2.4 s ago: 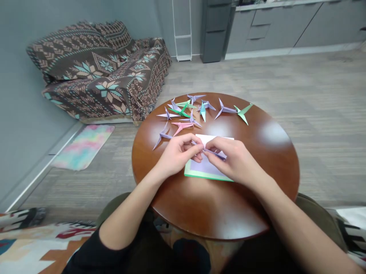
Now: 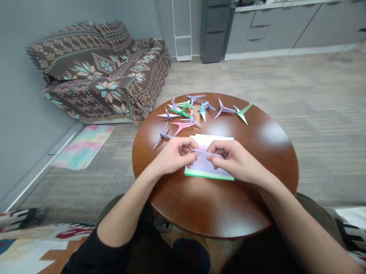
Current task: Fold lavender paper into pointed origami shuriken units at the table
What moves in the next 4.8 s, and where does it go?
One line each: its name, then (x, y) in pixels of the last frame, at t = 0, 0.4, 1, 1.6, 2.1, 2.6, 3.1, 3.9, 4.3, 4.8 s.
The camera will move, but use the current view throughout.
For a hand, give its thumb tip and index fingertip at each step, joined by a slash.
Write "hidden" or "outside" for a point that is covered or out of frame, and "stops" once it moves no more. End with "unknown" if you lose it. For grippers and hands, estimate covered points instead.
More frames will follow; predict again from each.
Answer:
lavender folded origami piece: (205, 152) (207, 151) (205, 154) (208, 154) (203, 151) (204, 142) (203, 141) (202, 141) (207, 148) (206, 149)
left hand: (200, 158)/(197, 156) (196, 148)/(191, 147) (208, 155)/(201, 156) (198, 142)/(190, 143) (205, 143)/(198, 145) (205, 142)/(197, 142) (208, 146)/(203, 148) (204, 138)/(201, 137) (211, 145)/(206, 142) (214, 146)/(206, 148)
right hand: (209, 160)/(212, 164) (208, 158)/(212, 162) (208, 156)/(209, 159) (214, 157)/(214, 159) (213, 153)/(213, 155) (209, 147)/(213, 148) (208, 148)/(211, 149) (203, 157)/(194, 154) (210, 142)/(212, 145) (201, 152)/(207, 150)

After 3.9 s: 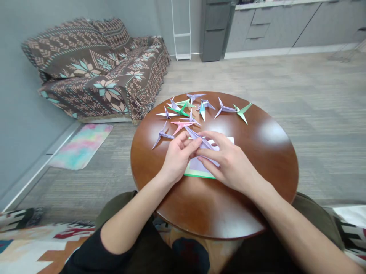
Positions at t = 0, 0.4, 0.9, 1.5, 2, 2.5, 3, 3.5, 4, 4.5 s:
lavender folded origami piece: (201, 141) (206, 149) (206, 149) (207, 142) (208, 141) (208, 142) (204, 147) (200, 150) (208, 147) (206, 147)
left hand: (203, 138)/(200, 137) (211, 145)/(205, 142) (214, 147)/(205, 148) (214, 151)/(201, 149) (209, 146)/(204, 148) (210, 148)/(208, 141) (211, 151)/(203, 145) (203, 149)/(195, 148) (212, 153)/(204, 154) (212, 149)/(204, 149)
right hand: (203, 157)/(193, 155) (210, 142)/(212, 145) (201, 153)/(207, 150) (205, 148)/(215, 145) (204, 148)/(208, 154) (207, 147)/(214, 155) (207, 151)/(212, 143) (210, 159)/(212, 152) (205, 153)/(219, 139) (207, 147)/(210, 151)

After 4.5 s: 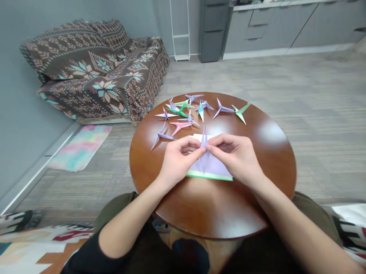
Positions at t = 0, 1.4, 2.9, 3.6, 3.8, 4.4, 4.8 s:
lavender folded origami piece: (205, 148) (203, 162) (202, 161) (204, 162) (203, 162) (209, 170) (208, 163)
left hand: (210, 149)/(202, 150) (215, 158)/(210, 158) (212, 151)/(207, 158) (213, 154)/(208, 160) (213, 154)/(208, 161) (217, 163)/(209, 169) (214, 158)/(214, 159)
right hand: (205, 148)/(208, 151) (206, 148)/(210, 151) (203, 151)/(211, 151) (204, 149)/(212, 152) (205, 148)/(213, 154) (218, 134)/(222, 141) (206, 146)/(215, 153)

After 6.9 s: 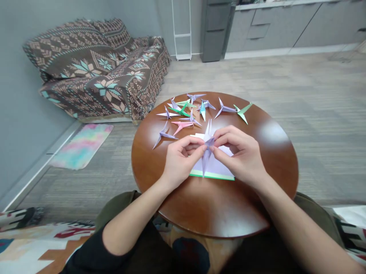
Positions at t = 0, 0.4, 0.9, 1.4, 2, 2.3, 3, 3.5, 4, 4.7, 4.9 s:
lavender folded origami piece: (207, 146) (207, 144) (209, 148) (215, 134) (206, 140) (207, 149) (208, 148) (212, 144) (212, 144) stops
left hand: (210, 147)/(205, 146) (209, 146)/(202, 144) (212, 150)/(206, 146) (197, 133)/(198, 136) (212, 149)/(205, 140) (213, 149)/(207, 145) (211, 147)/(205, 139) (208, 145)/(206, 139) (213, 150)/(210, 152) (215, 150)/(212, 142) (213, 147)/(211, 140)
right hand: (211, 149)/(214, 153) (206, 148)/(213, 150) (204, 154)/(216, 148) (215, 140)/(218, 133) (208, 147)/(210, 140) (208, 150)/(213, 150) (207, 147)/(208, 140) (207, 144)/(214, 144) (207, 149)/(215, 137) (208, 145)/(215, 146) (209, 142)/(217, 140)

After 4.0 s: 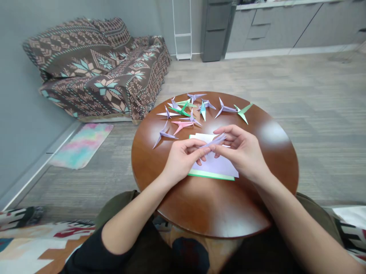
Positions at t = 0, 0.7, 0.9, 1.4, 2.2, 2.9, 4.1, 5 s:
lavender folded origami piece: (212, 144) (212, 143) (210, 142) (207, 143) (206, 147) (204, 146) (203, 143) (206, 138)
left hand: (214, 149)/(210, 151) (216, 150)/(212, 142) (213, 147)/(212, 140) (209, 145)/(205, 140) (212, 148)/(206, 148) (208, 144)/(199, 148) (203, 141)/(191, 147) (212, 148)/(206, 151)
right hand: (207, 148)/(215, 137) (208, 145)/(216, 146) (210, 142)/(217, 140) (208, 146)/(211, 145) (205, 148)/(207, 153) (206, 149)/(213, 159) (207, 146)/(216, 149) (204, 148)/(211, 147)

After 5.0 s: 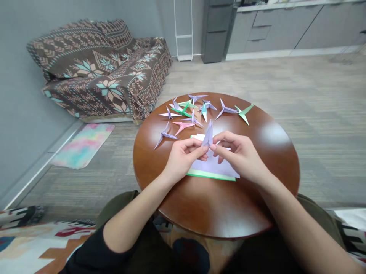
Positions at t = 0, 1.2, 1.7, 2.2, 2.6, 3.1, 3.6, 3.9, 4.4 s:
lavender folded origami piece: (208, 139) (207, 144) (211, 148) (211, 156) (210, 163) (209, 165) (207, 163) (209, 167) (203, 161)
left hand: (213, 149)/(208, 152) (210, 142)/(202, 143) (216, 150)/(207, 147) (216, 152)/(208, 154) (217, 156)/(208, 157) (221, 161)/(207, 160) (216, 150)/(209, 154) (217, 154)/(207, 159) (214, 152)/(209, 158)
right hand: (206, 148)/(212, 147) (210, 146)/(214, 146) (212, 148)/(219, 154) (211, 151)/(216, 155) (208, 152)/(216, 155) (212, 152)/(216, 153) (211, 148)/(217, 145) (211, 155)/(218, 144) (213, 154)/(216, 148)

